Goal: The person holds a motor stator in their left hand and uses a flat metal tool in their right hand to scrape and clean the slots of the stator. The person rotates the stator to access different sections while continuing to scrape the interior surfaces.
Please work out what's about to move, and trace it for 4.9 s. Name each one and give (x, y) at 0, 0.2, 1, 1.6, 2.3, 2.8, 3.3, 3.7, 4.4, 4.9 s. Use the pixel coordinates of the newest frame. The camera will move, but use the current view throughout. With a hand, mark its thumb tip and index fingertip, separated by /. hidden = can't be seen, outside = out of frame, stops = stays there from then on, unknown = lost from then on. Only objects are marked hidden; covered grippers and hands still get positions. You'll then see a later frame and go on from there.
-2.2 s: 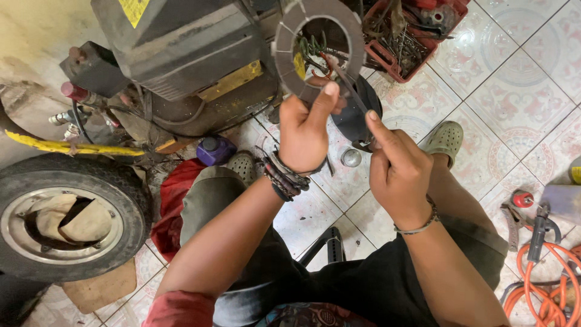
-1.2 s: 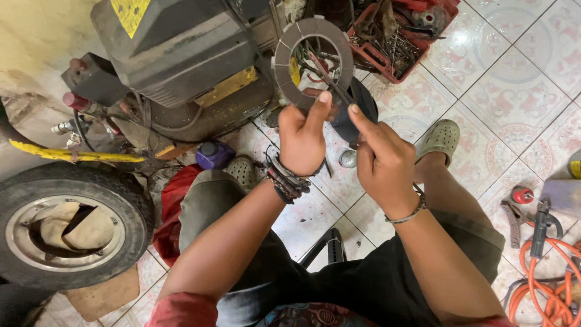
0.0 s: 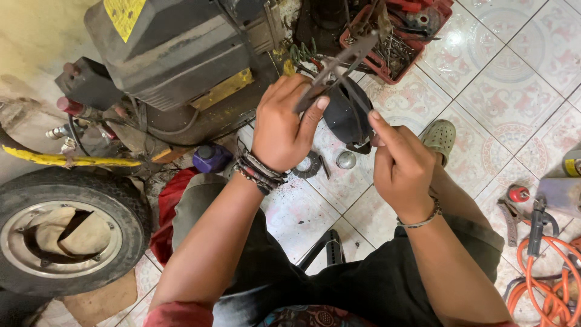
gray-brown slotted ring (stator / clutch plate): (336, 72) (303, 50) (307, 56) (302, 57) (251, 38) (286, 45) (273, 42) (274, 43) (310, 67) (252, 28)
flat metal hacksaw blade: (360, 102) (359, 98) (349, 101) (342, 99) (331, 114) (354, 105) (346, 114) (345, 113) (340, 100) (353, 101)
left hand: (324, 98)/(320, 99) (312, 88)/(322, 93) (318, 91)/(326, 94) (315, 91)/(325, 92) (265, 73)/(281, 76) (299, 80)/(308, 84) (288, 77)/(298, 81) (289, 79)/(299, 83) (319, 97)/(331, 103) (267, 61)/(281, 69)
right hand: (391, 137)/(374, 118) (389, 138)/(373, 117) (379, 140)/(361, 116) (374, 141)/(356, 116) (370, 149)/(344, 129) (384, 142)/(369, 122) (382, 147)/(361, 127) (381, 147)/(359, 128) (372, 141)/(354, 118) (380, 137)/(364, 114)

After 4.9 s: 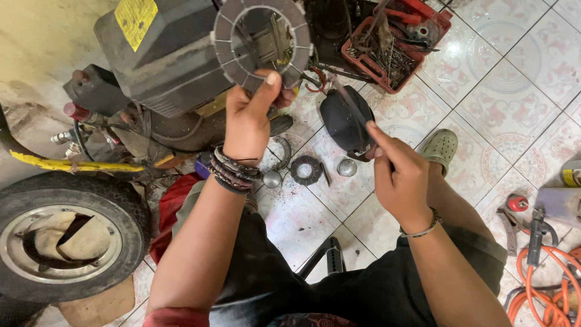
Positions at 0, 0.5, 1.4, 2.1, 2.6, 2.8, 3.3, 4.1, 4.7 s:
gray-brown slotted ring (stator / clutch plate): (261, 43) (322, 71) (350, 99) (369, 99) (362, 103) (367, 102) (333, 80) (341, 88) (323, 76)
flat metal hacksaw blade: (358, 113) (360, 112) (412, 94) (432, 101) (424, 89) (421, 89) (375, 105) (359, 108) (353, 111)
left hand: (275, 74)/(288, 81) (316, 103)/(316, 106) (344, 132)/(349, 141) (313, 96)/(331, 101) (372, 135)/(373, 127) (373, 133)/(376, 131) (347, 113)/(347, 112) (354, 119)/(355, 117) (339, 108)/(340, 107)
right hand: (383, 148)/(369, 126) (392, 147)/(373, 126) (403, 132)/(424, 95) (413, 124)/(452, 89) (400, 132)/(435, 99) (402, 129)/(432, 98) (391, 142)/(385, 118) (388, 146)/(374, 121) (383, 148)/(368, 124)

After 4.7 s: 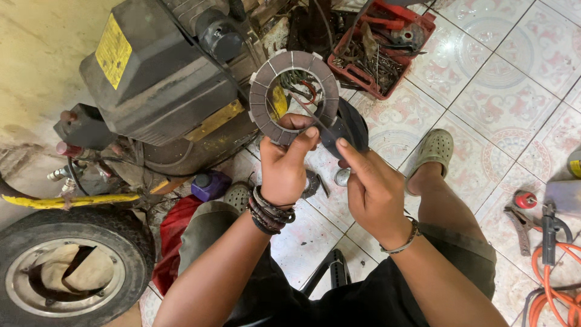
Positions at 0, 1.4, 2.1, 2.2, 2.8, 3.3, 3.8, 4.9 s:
gray-brown slotted ring (stator / clutch plate): (294, 98) (315, 106) (284, 91) (277, 89) (308, 104) (295, 98) (302, 101) (296, 93)
flat metal hacksaw blade: (327, 130) (335, 125) (330, 135) (329, 134) (334, 131) (332, 133) (331, 130) (337, 139)
left hand: (313, 128)/(314, 126) (330, 138)/(331, 131) (302, 122)/(304, 120) (298, 120)/(299, 117) (325, 136)/(327, 129) (314, 128)/(315, 123) (322, 132)/(322, 128) (308, 131)/(316, 126)
right hand: (361, 164)/(342, 142) (366, 163)/(350, 142) (367, 169)/(348, 151) (368, 170)/(348, 151) (368, 165)/(351, 145) (366, 166)/(348, 148) (367, 167)/(350, 149) (369, 171)/(353, 155)

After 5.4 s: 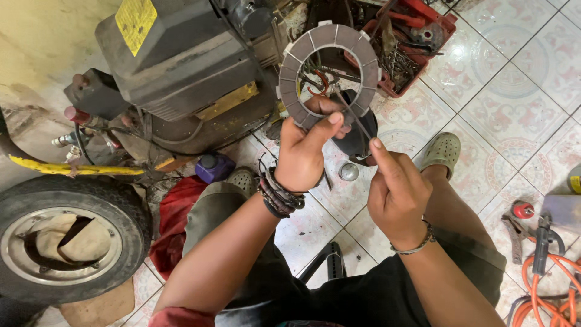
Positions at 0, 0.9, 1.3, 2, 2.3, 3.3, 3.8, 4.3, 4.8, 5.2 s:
gray-brown slotted ring (stator / clutch plate): (329, 76) (321, 78) (317, 76) (327, 85) (328, 86) (331, 88) (338, 90) (340, 97) (295, 62) (293, 59)
flat metal hacksaw blade: (361, 128) (356, 124) (352, 126) (353, 123) (354, 123) (353, 119) (354, 119) (353, 115) (351, 129) (382, 122)
left hand: (339, 115)/(342, 111) (333, 115)/(338, 109) (329, 113)/(333, 110) (337, 119)/(341, 118) (340, 121)/(343, 120) (342, 122)/(345, 123) (346, 124)/(349, 125) (350, 128)/(354, 130) (308, 97)/(313, 96) (302, 89)/(312, 100)
right hand: (391, 164)/(377, 144) (387, 162)/(372, 141) (387, 163)/(369, 142) (388, 162)/(368, 140) (388, 161)/(367, 139) (388, 160)/(368, 136) (389, 162)/(368, 139) (388, 161)/(369, 138) (386, 167)/(364, 145) (407, 161)/(397, 140)

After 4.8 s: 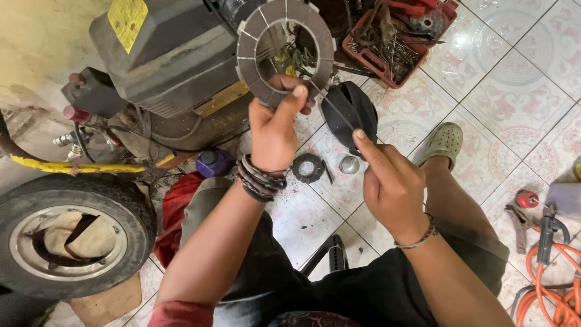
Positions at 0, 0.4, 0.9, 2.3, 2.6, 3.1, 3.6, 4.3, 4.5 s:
gray-brown slotted ring (stator / clutch plate): (285, 53) (282, 50) (331, 73) (298, 59) (312, 67) (319, 77) (304, 70) (310, 72) (313, 74)
flat metal hacksaw blade: (345, 120) (376, 111) (373, 117) (344, 112) (345, 111) (343, 109) (339, 111) stops
left hand: (299, 88)/(305, 88) (292, 79)/(303, 91) (326, 102)/(333, 104) (305, 88)/(313, 89) (318, 96)/(326, 99) (327, 105)/(333, 107) (313, 101)/(320, 104) (320, 100)/(325, 103) (324, 102)/(328, 107)
right hand: (381, 157)/(358, 136) (402, 151)/(391, 129) (397, 150)/(386, 128) (379, 154)/(358, 129) (380, 153)/(358, 127) (376, 154)/(357, 127) (374, 152)/(352, 128) (372, 149)/(351, 123) (370, 149)/(351, 123)

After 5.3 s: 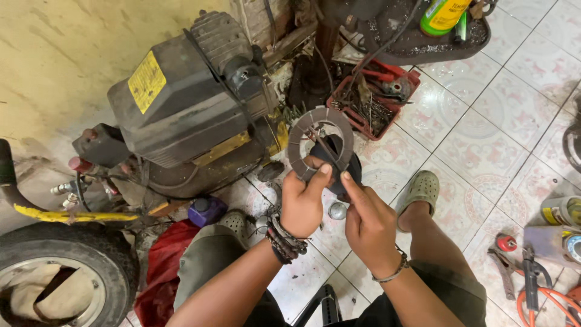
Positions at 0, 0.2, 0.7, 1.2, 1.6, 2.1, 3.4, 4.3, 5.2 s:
gray-brown slotted ring (stator / clutch plate): (320, 144) (316, 147) (270, 120) (307, 138) (317, 147) (288, 125) (299, 133) (253, 113) (285, 122)
flat metal hacksaw blade: (334, 161) (333, 163) (328, 177) (357, 177) (340, 169) (326, 171) (330, 169) (328, 181) (336, 174)
left hand: (325, 165)/(330, 173) (324, 166)/(328, 179) (280, 144)/(288, 156) (302, 162)/(303, 170) (308, 163)/(310, 163) (295, 151)/(301, 152) (307, 157)/(314, 159) (265, 137)/(273, 138) (292, 145)/(298, 149)
right hand: (360, 199)/(345, 176) (361, 201)/(345, 178) (362, 212)/(342, 190) (383, 205)/(371, 194) (371, 203)/(353, 183) (359, 207)/(338, 185) (360, 206)/(341, 181) (359, 211)/(339, 193) (369, 207)/(350, 187)

